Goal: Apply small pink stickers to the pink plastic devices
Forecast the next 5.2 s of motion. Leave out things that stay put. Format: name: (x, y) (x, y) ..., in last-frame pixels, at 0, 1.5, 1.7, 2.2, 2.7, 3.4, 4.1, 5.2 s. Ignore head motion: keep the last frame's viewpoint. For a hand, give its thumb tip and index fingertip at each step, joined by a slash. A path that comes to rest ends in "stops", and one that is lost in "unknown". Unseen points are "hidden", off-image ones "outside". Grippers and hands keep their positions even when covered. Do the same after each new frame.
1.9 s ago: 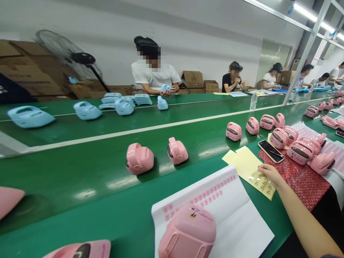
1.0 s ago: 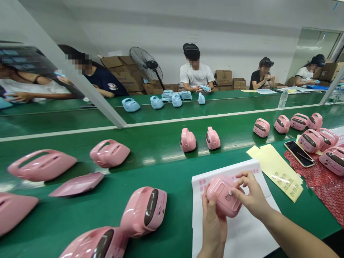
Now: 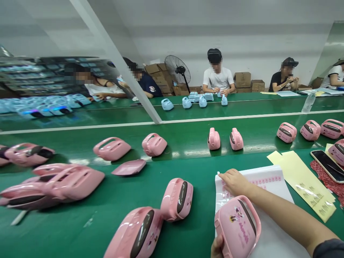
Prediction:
pink plastic device with handle: (238, 226) (244, 205) (242, 201) (244, 202) (238, 196) (228, 190) stops
white sheet of pink stickers: (258, 197) (259, 193) (259, 193) (258, 192) (267, 203) stops
left hand: (221, 233)/(231, 226) (237, 208)/(248, 185) (234, 198)/(245, 194) (236, 198)/(246, 189) (227, 190)/(238, 183) (212, 190)/(224, 175) (213, 192)/(223, 177) (215, 192)/(224, 179)
right hand: (222, 185)/(216, 177) (243, 164)/(240, 161) (237, 166)/(232, 161) (226, 173)/(218, 173) (236, 159)/(233, 155) (245, 190)/(251, 179) (244, 191)/(246, 186) (245, 192)/(240, 187)

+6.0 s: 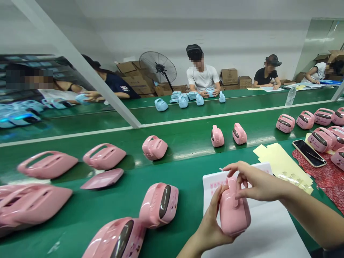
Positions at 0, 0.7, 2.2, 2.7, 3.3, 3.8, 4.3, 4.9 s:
pink plastic device with handle: (234, 209) (237, 211) (265, 122) (271, 124) stops
pink plastic device with handle: (239, 134) (239, 134) (239, 134) (248, 131) (248, 158) (270, 148) stops
white sheet of pink stickers: (253, 204) (253, 204) hidden (235, 186) (238, 189) (239, 188) (235, 197) (234, 195)
right hand: (235, 198)/(221, 172) (240, 204)/(218, 179) (268, 125)/(272, 118) (251, 131)/(256, 123) (261, 153)/(262, 138) (277, 146)/(282, 135) (268, 173)/(268, 159) (261, 183)/(267, 159)

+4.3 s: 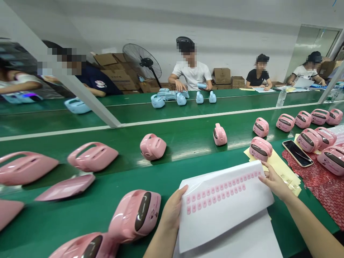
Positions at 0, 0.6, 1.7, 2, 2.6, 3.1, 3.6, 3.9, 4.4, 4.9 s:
pink plastic device with handle: (261, 149) (261, 149) (261, 149) (261, 149) (261, 149) (261, 149) (261, 149) (260, 149) (255, 157) (236, 197)
white sheet of pink stickers: (224, 202) (223, 202) (224, 194) (221, 192) (219, 189) (221, 181) (221, 186) (220, 188) (211, 197) (211, 197)
left hand: (191, 187)/(193, 189) (239, 208)/(231, 176) (236, 192)/(234, 169) (223, 184)/(216, 177) (209, 171)/(201, 177) (199, 158)/(193, 168) (200, 167)/(198, 163) (230, 190)/(229, 175) (229, 184)/(220, 165) (213, 184)/(222, 176)
right hand: (258, 175)/(259, 160) (251, 187)/(258, 160) (248, 175)/(248, 157) (249, 173)/(251, 156) (250, 170)/(254, 154) (247, 161)/(250, 148) (243, 165)/(243, 148) (248, 164)/(247, 151) (266, 148)/(270, 136) (269, 162)/(270, 165)

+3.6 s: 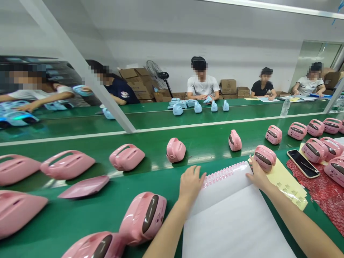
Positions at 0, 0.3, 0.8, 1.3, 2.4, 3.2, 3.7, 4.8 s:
pink plastic device with handle: (265, 157) (265, 157) (259, 164) (239, 203) (235, 200) (233, 200) (228, 201) (204, 201)
white sheet of pink stickers: (226, 192) (224, 194) (216, 203) stops
left hand: (206, 173)/(204, 169) (234, 198)/(233, 183) (233, 191)/(225, 171) (218, 190)/(226, 182) (222, 188)/(221, 183) (223, 189)/(218, 184) (227, 197)/(219, 185) (189, 207)/(200, 189)
right hand: (248, 173)/(247, 155) (253, 172)/(251, 159) (271, 156)/(275, 144) (274, 171)/(275, 174) (257, 189)/(260, 191) (237, 198)/(240, 200) (238, 196)/(240, 199) (225, 195)/(230, 182)

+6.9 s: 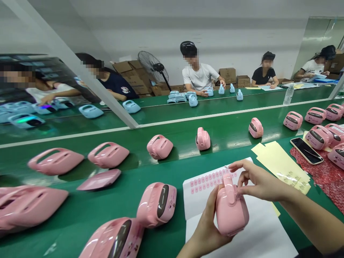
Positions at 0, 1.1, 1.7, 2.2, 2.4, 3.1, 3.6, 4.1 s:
left hand: (224, 229)/(208, 188) (234, 235)/(220, 187) (236, 240)/(222, 187) (234, 240)/(224, 188) (234, 241)/(224, 188) (235, 242)/(222, 188) (233, 237)/(220, 189) (231, 239)/(221, 195)
right hand: (238, 192)/(228, 171) (237, 199)/(225, 183) (239, 200)/(222, 177) (241, 201)/(216, 180) (242, 200)/(216, 180) (241, 202)/(217, 179) (240, 209)/(221, 189) (243, 217)/(225, 199)

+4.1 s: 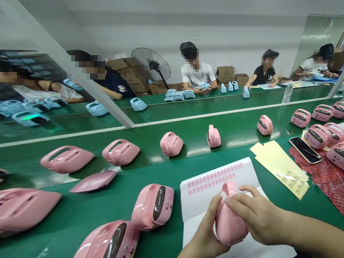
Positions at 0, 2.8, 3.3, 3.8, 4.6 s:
pink plastic device with handle: (231, 216) (256, 125) stops
pink plastic device with handle: (264, 125) (264, 152) hidden hidden (229, 191)
right hand: (241, 219)/(223, 202) (278, 146)/(283, 138) (275, 167)/(277, 169) (277, 170)/(279, 172) (232, 188)/(238, 187)

